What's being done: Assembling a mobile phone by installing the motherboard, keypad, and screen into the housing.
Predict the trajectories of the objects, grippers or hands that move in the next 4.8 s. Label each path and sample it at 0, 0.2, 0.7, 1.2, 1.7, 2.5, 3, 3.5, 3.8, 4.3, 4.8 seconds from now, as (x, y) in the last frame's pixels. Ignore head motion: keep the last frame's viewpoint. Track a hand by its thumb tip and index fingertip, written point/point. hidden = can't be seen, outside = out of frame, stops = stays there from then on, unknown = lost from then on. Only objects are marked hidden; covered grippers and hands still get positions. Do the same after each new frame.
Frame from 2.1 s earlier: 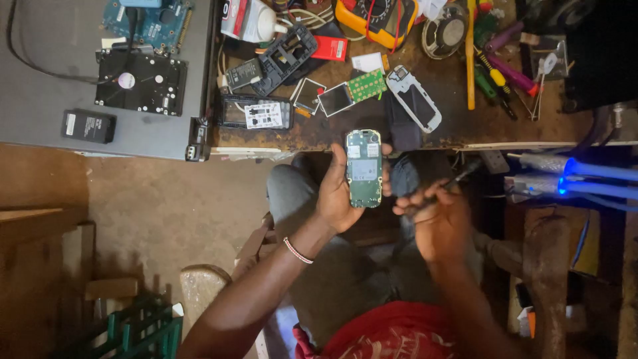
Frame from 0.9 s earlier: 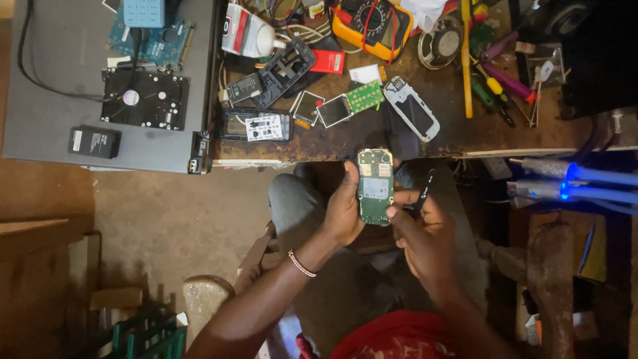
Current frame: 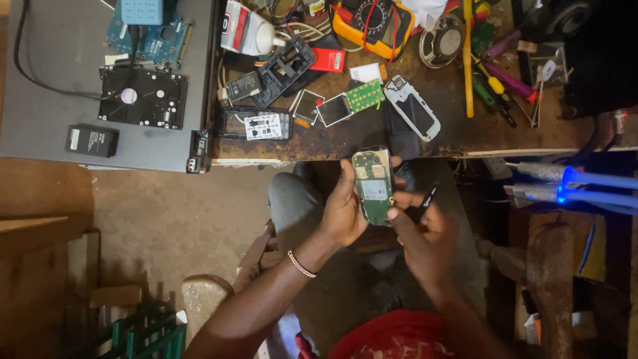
green phone motherboard: (373, 187) (360, 191) (343, 199) stops
dark phone front housing with screen and keypad: (384, 156) (373, 182) (367, 184) (367, 183) (366, 182) (370, 183) stops
thin black screwdriver: (428, 200) (403, 225) (416, 224) (428, 224) (416, 229) (412, 238) (411, 237) (411, 236) (408, 238) (406, 238) hidden
left hand: (345, 162)/(397, 159) (335, 163)/(394, 161) (332, 162)/(393, 165) (331, 160)/(394, 166) (332, 158)/(394, 164) (339, 156)/(399, 166) stops
right hand: (393, 211)/(401, 198) (372, 224)/(382, 207) (356, 240)/(373, 232) (402, 223)/(402, 222) (394, 227)/(392, 221) (389, 234)/(386, 226) (389, 235)/(385, 224) (390, 234)/(387, 223) (388, 235)/(383, 224) stops

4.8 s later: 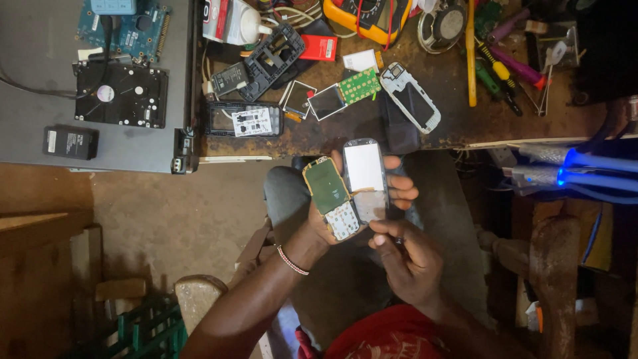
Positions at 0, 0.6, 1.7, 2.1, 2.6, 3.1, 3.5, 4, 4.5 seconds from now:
green phone motherboard: (331, 198) (333, 197) (354, 192) (369, 187) (376, 183) (379, 183) (377, 183) (379, 186) (390, 198)
dark phone front housing with screen and keypad: (366, 181) (365, 177) (368, 178) (379, 157) (357, 155) hidden hidden hidden hidden
thin black screwdriver: hidden hidden hidden (413, 207) (421, 191) (419, 198) (424, 191) (418, 194) (433, 182)
left hand: (335, 155)/(396, 162) (333, 153)/(394, 159) (333, 158)/(395, 157) (337, 160)/(398, 159) (340, 156)/(397, 151) (356, 167)/(398, 156) (382, 175)/(394, 160) (388, 179)/(396, 168) (409, 202)/(412, 198)
right hand: (381, 237)/(376, 226) (350, 249)/(355, 230) (372, 231)/(377, 221) (393, 214)/(391, 204) (400, 206)/(399, 197) (396, 202)/(402, 196) (402, 197)/(408, 190) (392, 196)/(395, 192) (411, 191)/(410, 187)

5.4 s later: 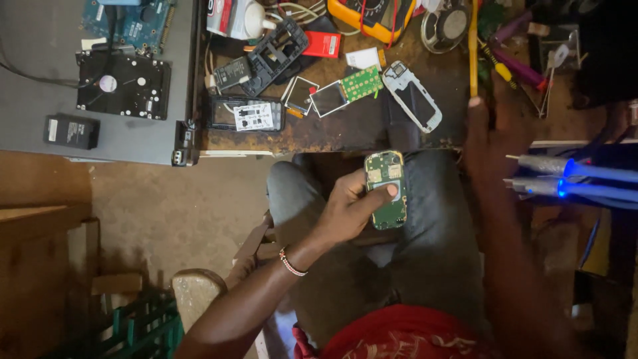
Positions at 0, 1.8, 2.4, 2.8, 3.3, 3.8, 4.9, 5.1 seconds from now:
green phone motherboard: (386, 189) (368, 161) (364, 163) (321, 142) (341, 156) (353, 166) (374, 180) (377, 179)
left hand: (392, 188)/(396, 189) (349, 150)/(369, 145) (319, 151)/(356, 169) (326, 151)/(330, 132) (345, 168)/(349, 141) (358, 175)/(362, 150) (377, 185)/(379, 172) (387, 181)/(382, 179)
right hand: (479, 100)/(495, 71) (478, 96)/(478, 88) (474, 102)/(473, 95) unknown

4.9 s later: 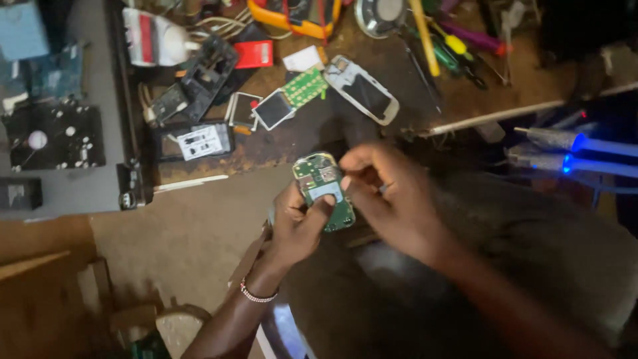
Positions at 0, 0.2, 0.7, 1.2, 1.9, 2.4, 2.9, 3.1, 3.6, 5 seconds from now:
green phone motherboard: (324, 190) (326, 190) (327, 194) (327, 192) (306, 177) (292, 169) (296, 168) (296, 165) (300, 167) (305, 170)
left hand: (330, 195)/(333, 180) (337, 189)/(332, 188) (337, 192)/(335, 188) (337, 189)/(338, 181) (310, 177)/(309, 165) (299, 166)/(294, 160) (301, 169)/(295, 159) (306, 173)/(301, 159) (305, 174)/(300, 162) (312, 176)/(311, 160)
right hand: (350, 180)/(344, 164) (350, 177)/(340, 168) (346, 186)/(343, 177) (344, 183)/(336, 173) (336, 183)/(326, 174) (329, 195)/(324, 189) (333, 190)/(326, 182) (334, 187)/(326, 180) (330, 193)/(328, 187) (333, 191)/(332, 178)

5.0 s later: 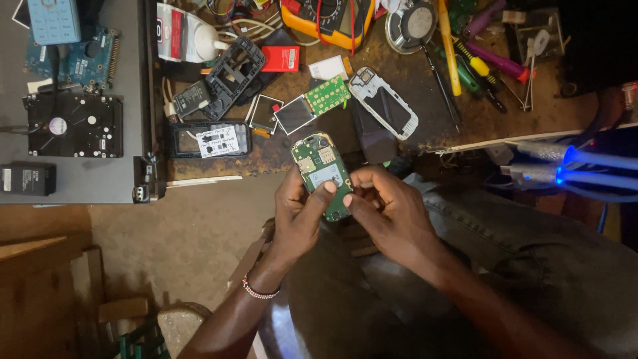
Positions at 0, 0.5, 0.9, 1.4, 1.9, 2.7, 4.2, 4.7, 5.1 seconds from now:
green phone motherboard: (323, 177) (324, 176) (321, 175) (314, 172) (323, 167) (328, 175) (338, 182) (352, 203) (351, 204)
white phone rear frame: (383, 103) (383, 103) (383, 103) (380, 102) (385, 90) (321, 165) (334, 172) (350, 187) (347, 188)
left hand: (331, 182)/(330, 166) (328, 181)/(328, 168) (325, 175)/(327, 166) (320, 166)/(319, 160) (301, 167)/(321, 142) (321, 177)/(321, 152) (328, 179)/(340, 157) (348, 182)/(350, 144) (351, 193)/(359, 151)
right hand: (349, 199)/(348, 186) (350, 195)/(347, 184) (346, 197)/(343, 183) (391, 141)/(392, 124) (415, 131)/(412, 126) (355, 181)/(351, 171) (357, 176)/(357, 147) (352, 176)/(344, 142) (353, 175)/(349, 138)

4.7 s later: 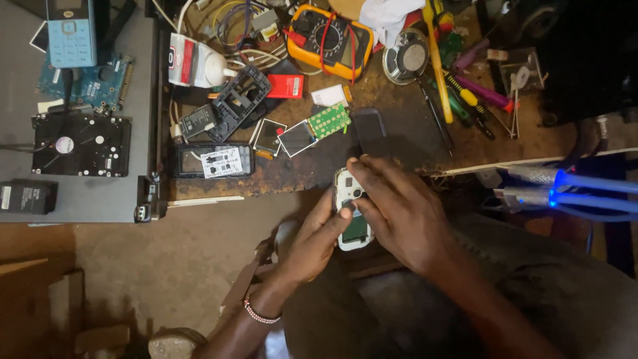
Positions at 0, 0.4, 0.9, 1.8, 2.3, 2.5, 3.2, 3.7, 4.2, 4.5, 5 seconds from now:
green phone motherboard: (354, 223) (353, 224) (353, 226) (353, 222) (353, 220) (332, 205) (311, 205) (314, 200) (315, 201) (342, 219) (342, 220)
dark phone front housing with screen and keypad: hidden hidden hidden (353, 209) (340, 201) (335, 198) (320, 189) hidden hidden hidden hidden
white phone rear frame: (352, 207) (350, 209) (353, 210) (363, 213) (353, 210) (327, 195) (306, 195) (309, 190) (313, 191) (344, 209) (344, 211)
left hand: (351, 203)/(351, 166) (355, 213)/(360, 173) (350, 213)/(361, 183) (357, 225)/(375, 216) (344, 215)/(363, 198) (319, 199)/(336, 182) (321, 197)/(322, 189) (295, 184)/(324, 167) (288, 184)/(336, 168) (327, 193)/(368, 193) (330, 192)/(371, 195)
right hand: (354, 197)/(347, 164) (355, 196)/(352, 160) (357, 201)/(353, 164) (370, 198)/(355, 193) (367, 193)/(357, 180) (364, 192)/(357, 176) (332, 228)/(338, 219) (328, 230)/(339, 226) (370, 165)/(363, 139) (373, 166)/(369, 148) (372, 173)/(369, 146)

